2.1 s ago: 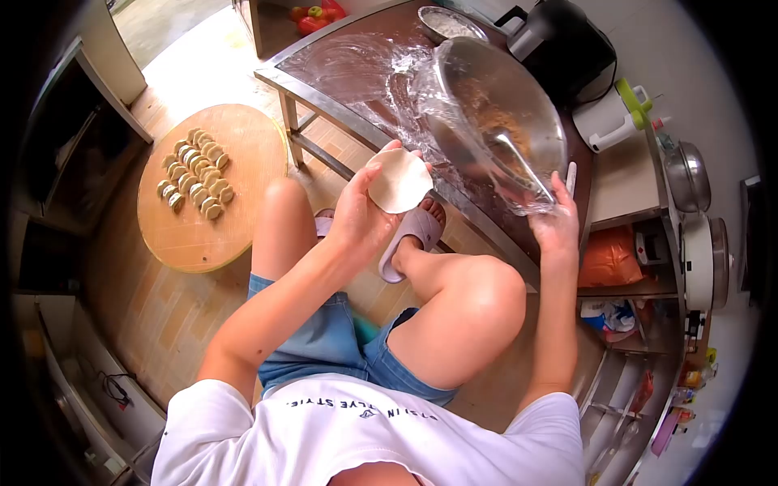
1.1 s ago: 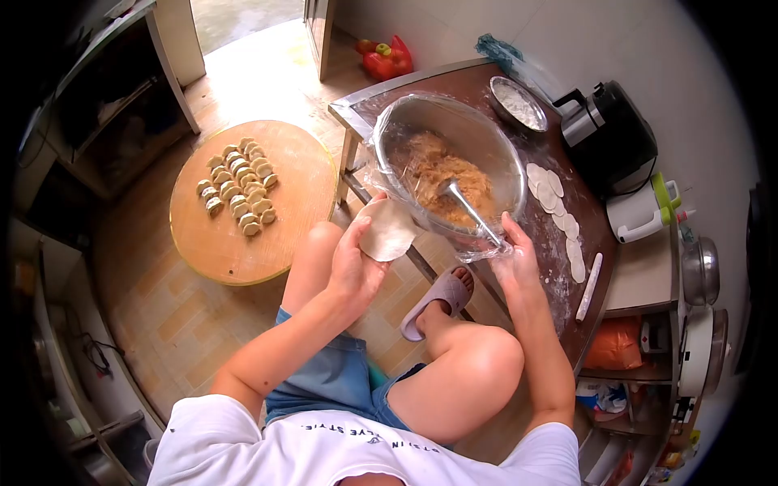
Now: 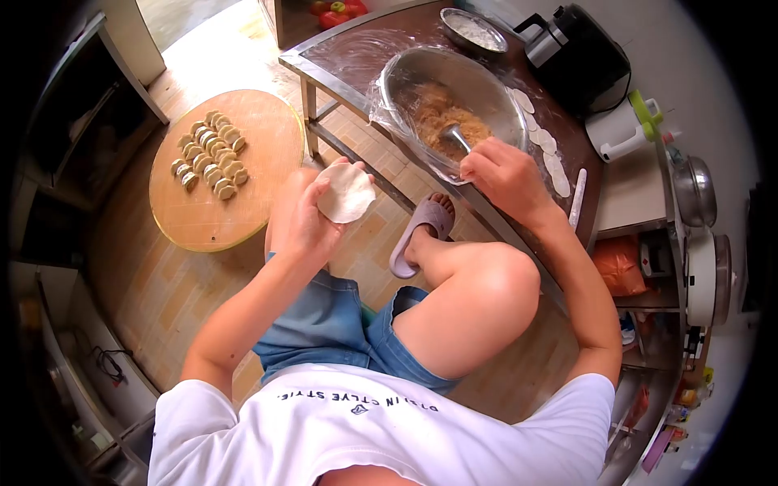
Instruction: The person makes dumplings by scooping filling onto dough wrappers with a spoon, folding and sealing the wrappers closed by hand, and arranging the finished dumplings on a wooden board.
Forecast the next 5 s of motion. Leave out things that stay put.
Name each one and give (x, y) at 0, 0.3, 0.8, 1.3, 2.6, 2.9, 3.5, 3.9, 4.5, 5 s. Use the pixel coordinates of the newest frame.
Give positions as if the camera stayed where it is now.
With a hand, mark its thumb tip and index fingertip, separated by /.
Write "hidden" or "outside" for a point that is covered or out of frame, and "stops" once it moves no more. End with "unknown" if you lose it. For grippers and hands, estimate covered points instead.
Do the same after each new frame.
white dumpling wrapper: (344, 193) (365, 154) (336, 103) (284, 144) (269, 144) (287, 122) (334, 154) (356, 158) (389, 159) (365, 111)
clear plastic wrap: (440, 119) (476, 64) (449, 78) stops
metal spoon: (461, 140) (461, 140) (461, 140) (461, 140) (461, 140) (461, 140) (448, 99) (463, 99) (431, 103) (473, 112)
left hand: (330, 181)/(347, 160) (350, 135)/(369, 120) (321, 90)/(335, 82) (271, 132)/(279, 126) (258, 134)/(271, 128) (271, 115)/(288, 105) (320, 144)/(341, 136) (349, 135)/(367, 137) (376, 146)/(380, 143) (351, 96)/(364, 91)
right hand: (471, 175)/(471, 161) (517, 42)/(514, 47) (494, 23)/(491, 23) (453, 19)/(456, 22) (419, 33)/(433, 49) (362, 35)/(378, 34) (484, 98)/(476, 85) (498, 101)/(498, 92) (449, 110)/(447, 108) (522, 100)/(499, 106)

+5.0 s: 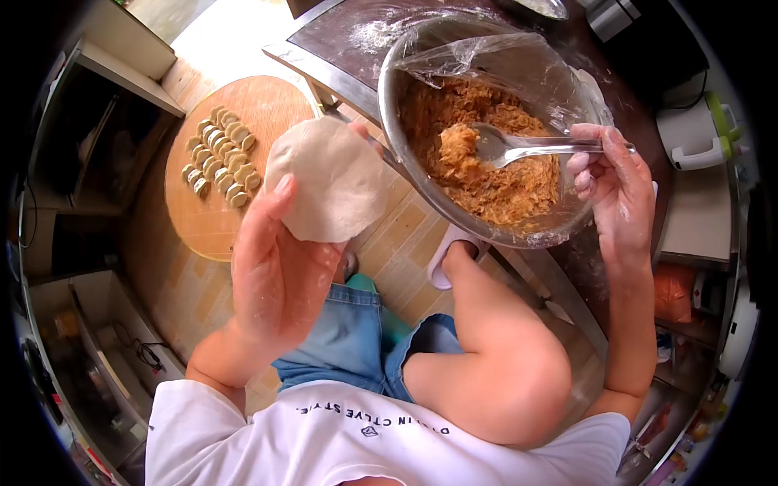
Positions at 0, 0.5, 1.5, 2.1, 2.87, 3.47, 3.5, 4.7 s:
white dumpling wrapper: (327, 180) (461, 167) (422, 186) (340, 198) (340, 202) (453, 199) (451, 202) (416, 200)
metal spoon: (532, 146) (529, 162) (560, 180) (467, 158) (452, 166) (568, 191) (563, 200) (576, 175)
left hand: (288, 169)/(330, 128) (405, 122)/(478, 124) (385, 163)/(444, 138) (303, 185)/(349, 161) (295, 195)/(335, 169) (399, 168)/(472, 155) (402, 170)/(476, 158) (362, 180)/(428, 157)
right hand: (616, 130)/(575, 131) (555, 292)/(560, 260) (688, 271)/(641, 226) (505, 187)/(505, 174) (495, 192)/(494, 177) (678, 314)/(644, 264) (652, 356)/(630, 294) (662, 331)/(629, 277)

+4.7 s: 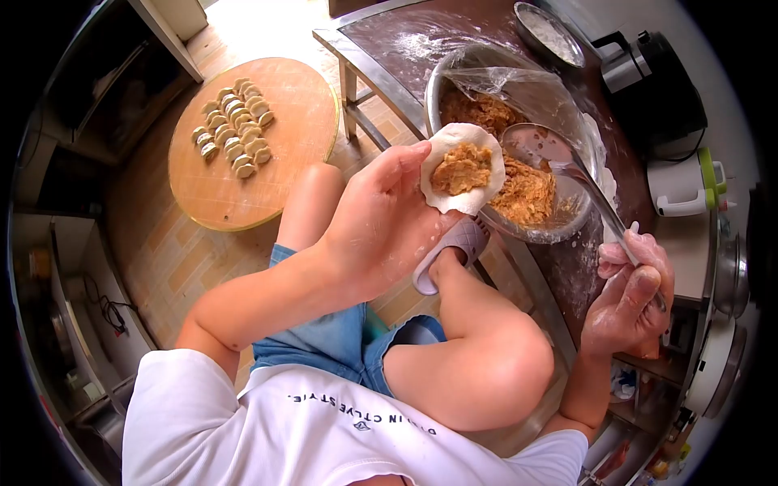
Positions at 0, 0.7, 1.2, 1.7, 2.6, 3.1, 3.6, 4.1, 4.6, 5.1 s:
white dumpling wrapper: (462, 169) (391, 214) (386, 299) (396, 286) (398, 274) (407, 271) (427, 282) (419, 278) (410, 279) (410, 267)
metal spoon: (577, 176) (511, 185) (518, 205) stops
left hand: (425, 143)/(475, 140) (352, 176)/(415, 174) (348, 260)/(407, 279) (396, 320)/(421, 264) (397, 294)/(405, 248) (393, 292)/(393, 249) (404, 288)/(411, 269) (403, 291)/(413, 259) (406, 307)/(414, 245) (408, 287)/(415, 228)
right hand: (645, 275)/(616, 243) (484, 273)/(507, 193) (408, 324)/(390, 330) (399, 292)/(415, 280) (405, 285)/(430, 281) (404, 320)/(467, 282) (424, 293)/(452, 290) (421, 292)/(453, 282) (427, 290)/(456, 283) (412, 286)/(454, 268)

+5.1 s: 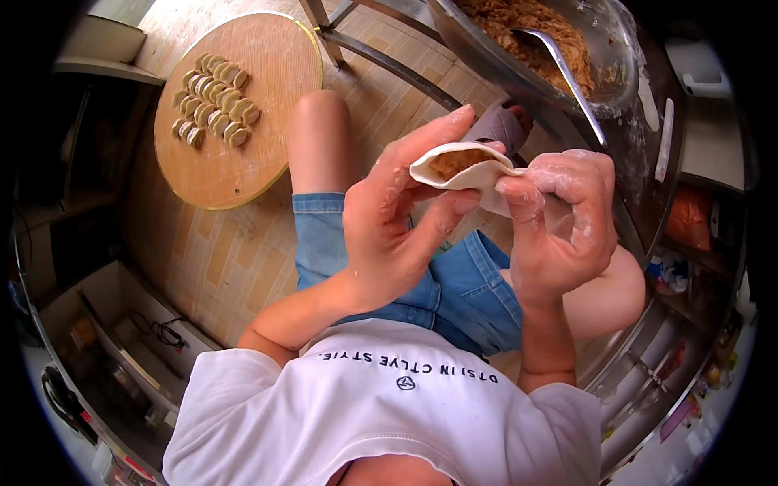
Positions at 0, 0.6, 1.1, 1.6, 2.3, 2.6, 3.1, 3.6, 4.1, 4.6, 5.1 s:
white dumpling wrapper: (468, 170) (488, 197) (487, 200) (486, 228) (495, 223) (496, 221) (486, 260) (473, 207) (471, 212) (486, 203) (496, 201)
left hand: (471, 199)/(459, 114) (480, 231)/(496, 146) (471, 225)/(469, 139) (476, 229)/(515, 195) (467, 215)/(484, 183) (470, 227)/(501, 166) (469, 233)/(502, 184) (474, 236)/(488, 155) (445, 197)/(485, 161) (445, 195)/(486, 154) (448, 198)/(481, 142)
right hand: (478, 197)/(529, 160) (482, 228)/(531, 198) (478, 255)/(531, 214) (483, 251)/(537, 216) (469, 266)/(531, 212) (470, 257)/(518, 203) (458, 281)/(469, 206) (473, 249)/(480, 192) (478, 242)/(478, 182) (503, 191)/(495, 159) (526, 196)/(530, 168)

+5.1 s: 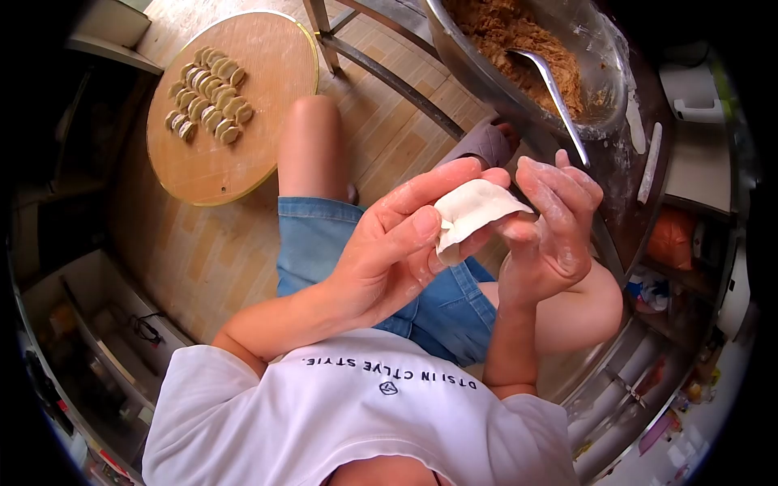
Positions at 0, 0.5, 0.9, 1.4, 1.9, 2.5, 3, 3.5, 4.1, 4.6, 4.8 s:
white dumpling wrapper: (478, 213) (477, 227) (447, 241) (448, 241) (450, 243) (444, 230) (445, 200) (453, 196) (456, 182) (450, 180) (451, 176)
left hand: (432, 207)/(467, 156) (440, 217)/(479, 177) (359, 131)/(482, 198) (376, 131)/(470, 220) (389, 128)/(465, 211) (384, 143)/(479, 203) (384, 161)/(466, 171) (392, 163)/(469, 163) (369, 170)/(458, 139) (366, 149)/(463, 140) (360, 147)/(462, 144)
right hand: (506, 209)/(512, 183) (501, 245)/(507, 206) (459, 262)/(472, 216) (442, 273)/(432, 253) (436, 284)/(425, 275) (438, 235)/(434, 211) (446, 179)/(443, 162) (481, 180)/(473, 162) (429, 204)/(473, 217) (431, 223)/(465, 219) (428, 227)/(468, 213)

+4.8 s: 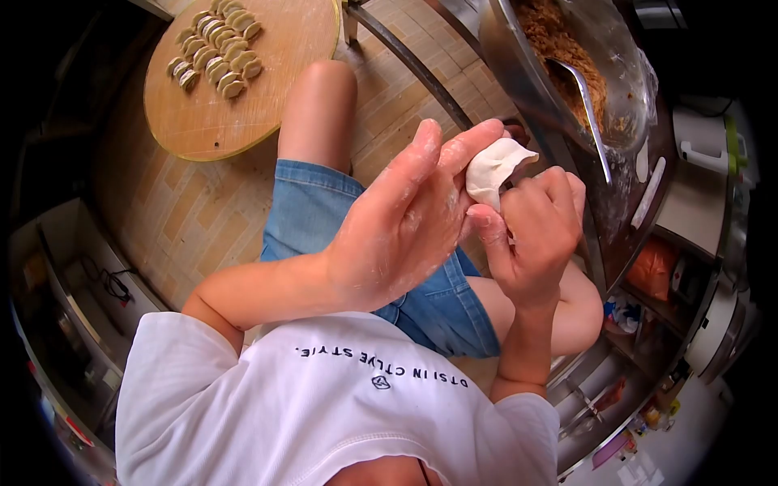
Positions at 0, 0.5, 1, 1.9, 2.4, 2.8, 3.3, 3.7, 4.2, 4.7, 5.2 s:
white dumpling wrapper: (496, 169) (498, 211) (497, 215) (456, 36) outside outside (180, 74) (193, 78) (196, 80) (196, 80) hidden
left hand: (419, 118)/(509, 139) (446, 109)/(541, 168) (438, 117)/(548, 166) (445, 31)/(465, 18) outside outside (182, 80)/(180, 72) (194, 83)/(190, 76) (194, 86)/(193, 78) (195, 83)/(195, 77) (308, 51)/(289, 11)
right hand: (460, 215)/(498, 208) (507, 238)/(514, 190) (516, 232)/(515, 179) (666, 335)/(710, 197) (722, 211)/(710, 195) (714, 212)/(707, 189) (687, 137)/(676, 129) (666, 78)/(655, 80) (678, 93)/(662, 92) (682, 107)/(665, 100) (673, 143)/(669, 139)

